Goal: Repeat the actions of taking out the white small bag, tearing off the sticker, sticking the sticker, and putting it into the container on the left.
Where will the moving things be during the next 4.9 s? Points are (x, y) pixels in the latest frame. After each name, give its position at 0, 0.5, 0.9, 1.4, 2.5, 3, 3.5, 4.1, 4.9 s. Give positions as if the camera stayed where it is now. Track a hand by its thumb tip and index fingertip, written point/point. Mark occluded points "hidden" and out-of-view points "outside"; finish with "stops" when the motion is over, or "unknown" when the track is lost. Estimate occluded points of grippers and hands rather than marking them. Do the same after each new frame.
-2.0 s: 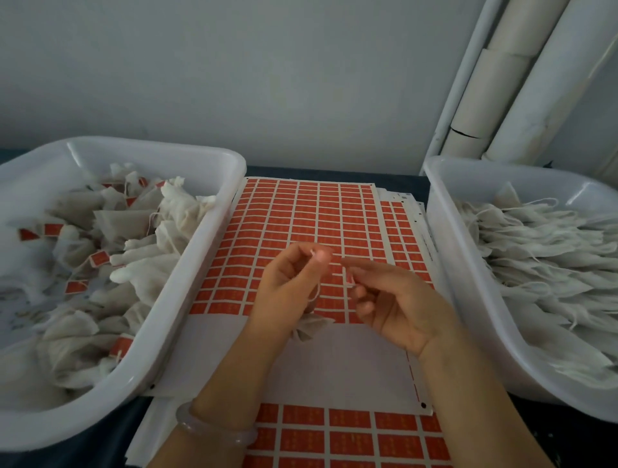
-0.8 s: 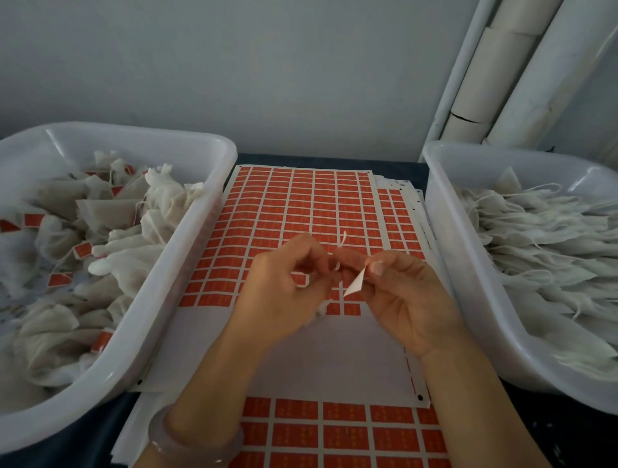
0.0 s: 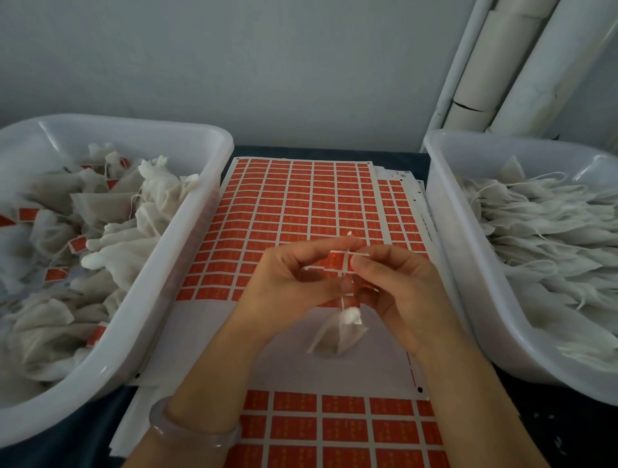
small white drawstring bag: (339, 332) (340, 333) (340, 334) (339, 327) (341, 326) (168, 179) (95, 228) stops
red sticker label: (340, 261) (342, 262) (343, 264) (349, 256) (340, 256) (138, 150) (42, 293) stops
small white drawstring bag: hidden hidden hidden hidden hidden hidden hidden (525, 225) (403, 237)
left hand: (352, 282)/(363, 238) (352, 286)/(366, 232) (360, 285)/(372, 236) (348, 256)/(355, 240) (333, 258)/(344, 263) (95, 140)/(69, 126) (320, 175)/(332, 143) (509, 213)/(513, 205) (418, 199)/(411, 198)
right hand: (355, 271)/(343, 260) (345, 263)/(348, 253) (347, 264)/(350, 258) (362, 261)/(343, 239) (342, 254)/(347, 250) (165, 157)/(166, 152) (324, 165)/(310, 156) (530, 246)/(532, 231) (396, 189)/(399, 169)

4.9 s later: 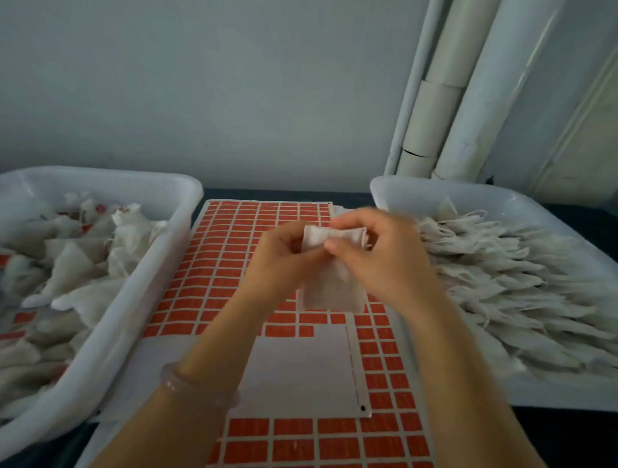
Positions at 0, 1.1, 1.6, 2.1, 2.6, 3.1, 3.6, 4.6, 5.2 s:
small white drawstring bag: (332, 272) (246, 326) (257, 309) (277, 311) (295, 317) (276, 330) (287, 351) (287, 341) (281, 341)
left hand: (342, 241)/(338, 240) (258, 290)/(261, 296) (284, 295)/(289, 289) (281, 313)/(279, 304) (285, 327)/(292, 324) (270, 274)/(275, 302) (294, 323)/(297, 322) (273, 304)/(280, 302) (272, 305)/(262, 297)
right hand: (323, 234)/(325, 218) (307, 271)/(320, 284) (273, 280)/(266, 301) (280, 285)/(272, 281) (295, 279)/(299, 306) (262, 293)/(269, 310) (275, 291)/(275, 304) (275, 310)/(265, 308) (266, 305)/(268, 314)

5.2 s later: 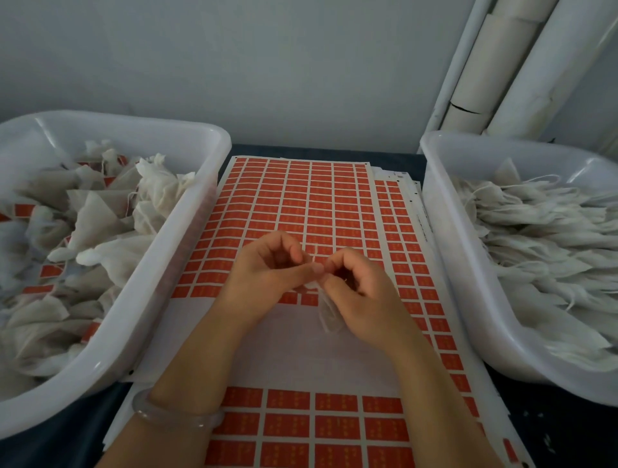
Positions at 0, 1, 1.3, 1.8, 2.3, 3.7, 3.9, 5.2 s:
small white drawstring bag: (329, 311) (317, 284) (315, 281) (325, 282) (320, 286) (335, 319) (337, 322) (308, 303)
left hand: (321, 271)/(308, 261) (316, 262)/(331, 276) (315, 258)/(323, 264) (323, 255)/(326, 245) (318, 261)/(334, 277) (319, 314)/(323, 280) (337, 319)/(330, 277) (322, 266)/(324, 272)
right hand: (311, 271)/(314, 281) (323, 258)/(319, 263) (318, 261)/(314, 264) (328, 254)/(327, 258) (325, 255)/(321, 254) (318, 264)/(319, 280) (320, 265)/(320, 279) (369, 237)/(372, 247)

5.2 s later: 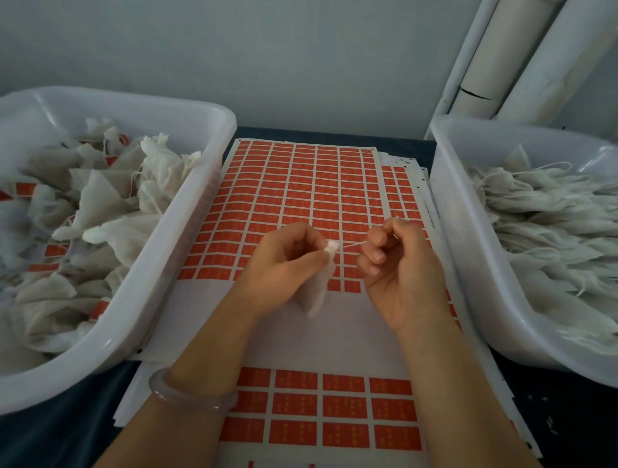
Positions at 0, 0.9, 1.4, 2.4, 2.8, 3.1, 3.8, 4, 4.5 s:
small white drawstring bag: (316, 286) (299, 289) (298, 293) (297, 290) (297, 289) (294, 291) (296, 286) (310, 297) (319, 313)
red sticker label: hidden hidden hidden (341, 283) (341, 283) (338, 262) (347, 230) (359, 219) (344, 242)
left hand: (330, 249)/(332, 255) (307, 226)/(302, 241) (303, 229)/(299, 245) (300, 227)/(299, 240) (298, 227)/(299, 234) (292, 232)/(300, 235) (303, 217)/(321, 220) (319, 246)/(339, 229) (343, 273)/(361, 217)
right hand: (378, 221)/(382, 230) (405, 208)/(389, 215) (385, 215)/(362, 229) (371, 284)/(353, 266) (345, 271)/(349, 275) (343, 254)/(345, 263) (368, 222)/(355, 239) (370, 213)/(374, 221) (353, 244)/(345, 224)

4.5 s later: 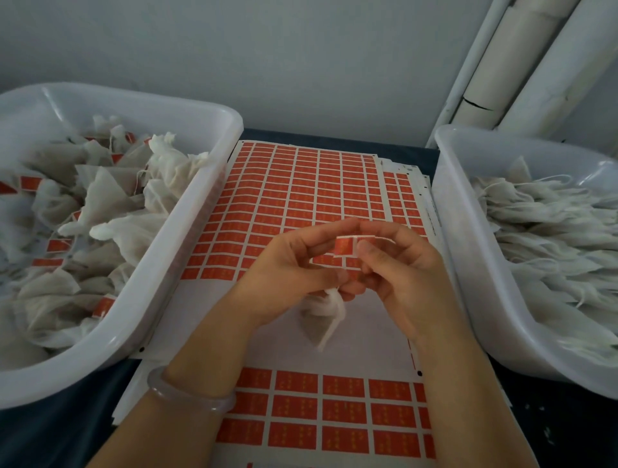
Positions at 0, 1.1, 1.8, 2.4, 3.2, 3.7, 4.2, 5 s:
small white drawstring bag: (323, 317) (326, 323) (328, 312) (330, 311) (330, 310) (324, 313) (178, 140) (123, 209)
red sticker label: (350, 246) (342, 256) (344, 245) (345, 241) (351, 241) (338, 234) (171, 87) hidden
left hand: (347, 277)/(367, 222) (352, 287)/(376, 225) (336, 235)/(334, 228) (341, 237)/(348, 212) (343, 241)/(353, 224) (327, 232)/(336, 228) (139, 107)/(128, 83) (523, 229)/(513, 224)
right hand: (359, 248)/(350, 229) (347, 253)/(343, 242) (351, 244)/(346, 242) (349, 244)/(354, 229) (357, 233)/(373, 226) (326, 268)/(331, 236) (169, 117)/(174, 118) (527, 255)/(512, 238)

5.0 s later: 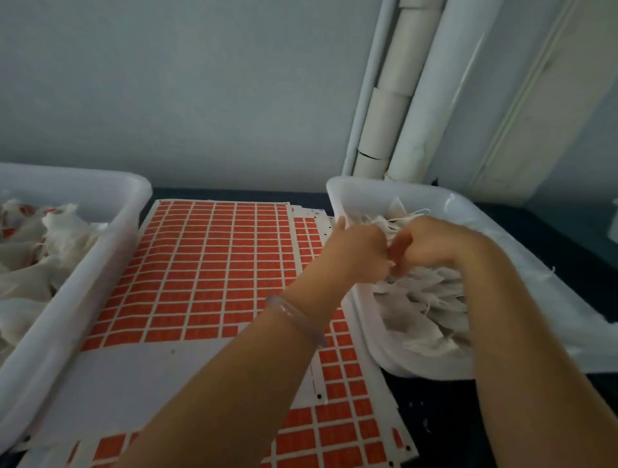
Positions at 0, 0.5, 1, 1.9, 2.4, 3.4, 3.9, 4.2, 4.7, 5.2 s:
small white drawstring bag: (391, 261) (394, 256) (281, 259) (225, 318) (226, 322) (234, 306) (252, 312) (248, 309) (242, 337) (241, 335)
left hand: (387, 258)/(384, 254) (390, 247)/(385, 249) (278, 224)/(278, 226) (246, 294)/(248, 298) (235, 280)/(240, 287) (238, 304)/(244, 289) (238, 307)/(242, 307) (236, 294)/(255, 290) (242, 305)/(251, 306) (233, 293)/(242, 298)
right hand: (392, 279)/(382, 266) (386, 259)/(394, 258) (289, 214)/(282, 198) (258, 266)/(262, 257) (284, 254)/(270, 275) (228, 297)/(229, 293) (242, 288)/(246, 296) (236, 295)/(238, 299) (235, 298)/(235, 301) (236, 303)/(224, 295)

